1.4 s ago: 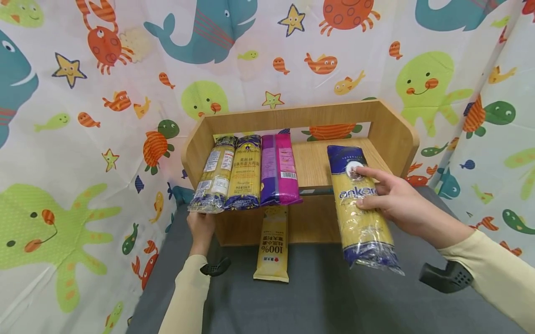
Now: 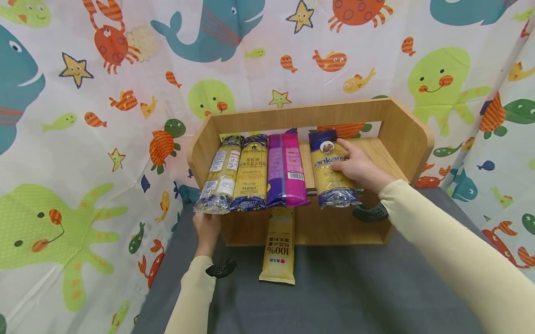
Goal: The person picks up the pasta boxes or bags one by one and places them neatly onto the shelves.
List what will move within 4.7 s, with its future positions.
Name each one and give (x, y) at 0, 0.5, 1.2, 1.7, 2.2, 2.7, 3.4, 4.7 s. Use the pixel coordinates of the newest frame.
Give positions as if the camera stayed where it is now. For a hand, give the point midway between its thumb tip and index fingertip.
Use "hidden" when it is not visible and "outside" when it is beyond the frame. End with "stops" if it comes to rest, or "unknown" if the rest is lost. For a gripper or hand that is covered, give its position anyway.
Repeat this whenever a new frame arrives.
blue and yellow Ankara spaghetti bag: (331, 169) (331, 169) (321, 168) stops
right hand: (335, 151) (341, 178) (326, 186) (326, 185) (346, 189) (351, 216) (309, 242) (289, 246)

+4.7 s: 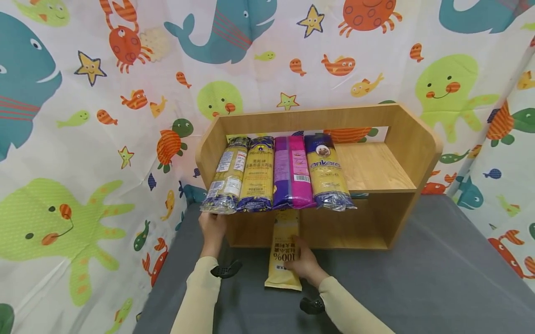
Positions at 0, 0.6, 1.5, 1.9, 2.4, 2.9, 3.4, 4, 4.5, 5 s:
pale yellow 100% durum pasta bag: (285, 248) (306, 275) (374, 298) (416, 293) (449, 259) (403, 208) (379, 175) (374, 173) (371, 172) (366, 172)
right hand: (293, 249) (310, 279) (389, 309) (438, 310) (467, 266) (405, 207) (388, 176) (382, 171) (373, 179) (366, 181)

